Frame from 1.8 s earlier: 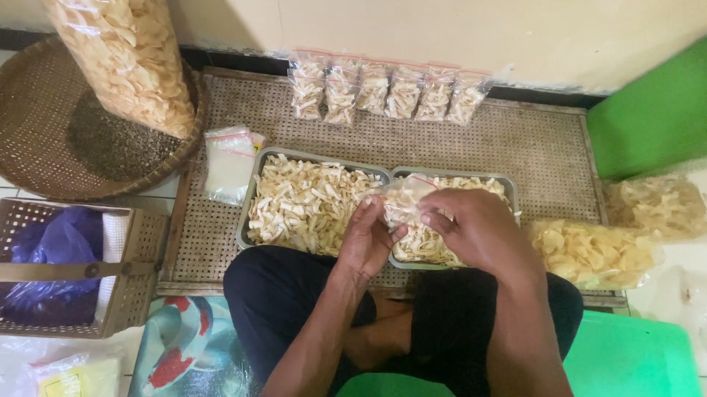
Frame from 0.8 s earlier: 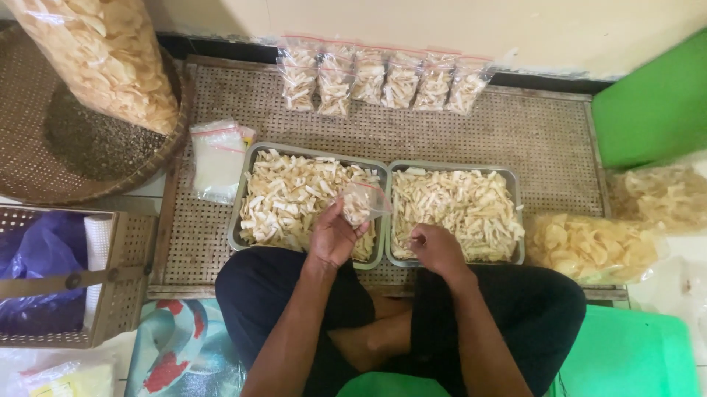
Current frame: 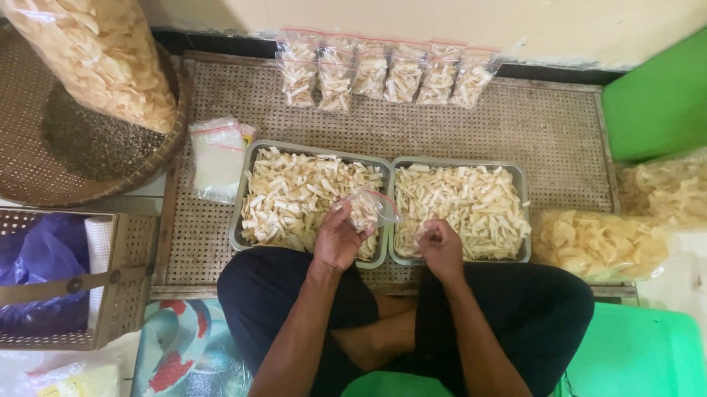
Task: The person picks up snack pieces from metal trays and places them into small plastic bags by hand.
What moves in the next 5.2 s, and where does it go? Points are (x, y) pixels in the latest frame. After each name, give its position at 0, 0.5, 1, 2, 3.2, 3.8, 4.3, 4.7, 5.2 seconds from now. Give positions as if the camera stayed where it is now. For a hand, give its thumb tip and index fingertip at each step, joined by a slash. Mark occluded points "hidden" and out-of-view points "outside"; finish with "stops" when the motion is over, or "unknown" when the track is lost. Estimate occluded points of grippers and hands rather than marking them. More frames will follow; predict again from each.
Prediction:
small clear zip bag of snacks: (367, 211) (371, 214) (368, 215) (366, 211) (373, 219) (379, 219) (375, 219) (379, 216) (365, 195)
pale snack piece: (421, 234) (404, 205) hidden hidden hidden hidden hidden hidden hidden
pale snack piece: hidden hidden hidden (413, 232) (420, 213) hidden hidden hidden hidden
left hand: (348, 206)/(347, 200) (351, 208)/(351, 203) (353, 207)/(352, 203) (349, 209)/(354, 204) (358, 212)/(360, 206) (366, 214)/(365, 206) (367, 215)/(366, 203) (397, 242)/(377, 203) (377, 208)/(357, 180)
right hand: (418, 236)/(425, 227) (403, 207)/(413, 197) (381, 221)/(390, 221) (402, 239)/(407, 224) (414, 212)/(417, 201) (396, 220)/(393, 216) (382, 215)/(383, 212) (390, 231)/(394, 232) (422, 210)/(426, 209)

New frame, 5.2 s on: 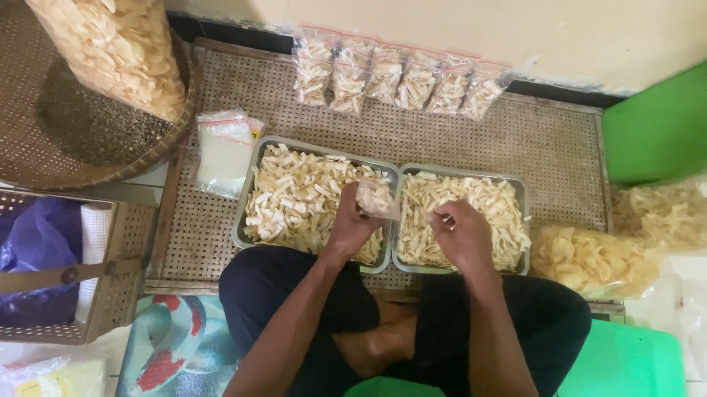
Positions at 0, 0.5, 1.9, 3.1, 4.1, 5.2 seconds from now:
small clear zip bag of snacks: (377, 201) (377, 213) (381, 216) (377, 216) (390, 227) (385, 225)
left hand: (388, 215)/(368, 185) (398, 230)/(380, 196) (411, 231)/(387, 194) (410, 231)/(368, 197) (421, 242)/(385, 210) (410, 241)/(378, 214)
right hand: (431, 220)/(435, 219) (413, 244)/(421, 239) (390, 207)/(392, 202) (403, 238)/(404, 216) (438, 234)/(439, 227) (402, 252)/(409, 239)

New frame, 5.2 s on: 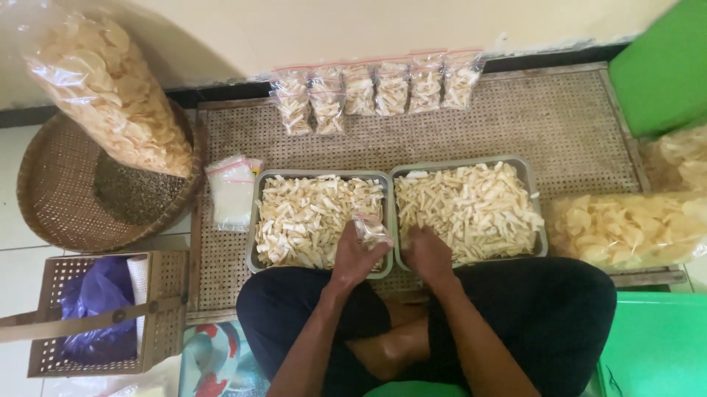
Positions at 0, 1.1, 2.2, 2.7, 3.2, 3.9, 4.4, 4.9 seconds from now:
pale snack piece: hidden (399, 218) (368, 227) hidden hidden hidden hidden hidden
left hand: (394, 242)/(366, 221) (404, 250)/(381, 218) (392, 253)/(372, 220) (393, 253)/(374, 220) (391, 255)/(373, 220) (384, 246)/(360, 218) (399, 229)/(370, 216) (382, 242)/(354, 216)
right hand: (405, 253)/(412, 240) (405, 218)/(412, 211) (376, 230)/(373, 226) (380, 241)/(374, 240) (374, 248)/(379, 242) (389, 218)/(395, 216) (386, 213)/(388, 209) (404, 252)/(409, 229)

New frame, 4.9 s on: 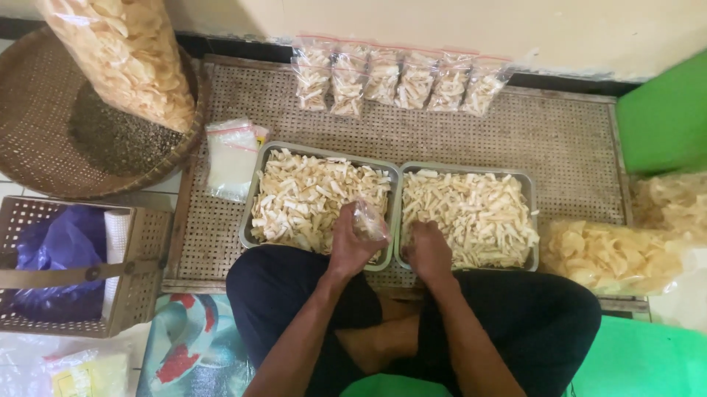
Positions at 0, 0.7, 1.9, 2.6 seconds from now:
pale snack piece: hidden hidden (425, 234) (387, 218)
left hand: (391, 238)/(364, 207) (395, 238)/(368, 211) (394, 236)/(370, 212) (390, 240)/(375, 216)
right hand: (404, 250)/(412, 228) (424, 241)/(425, 230) (424, 242)/(427, 234) (387, 228)/(388, 223)

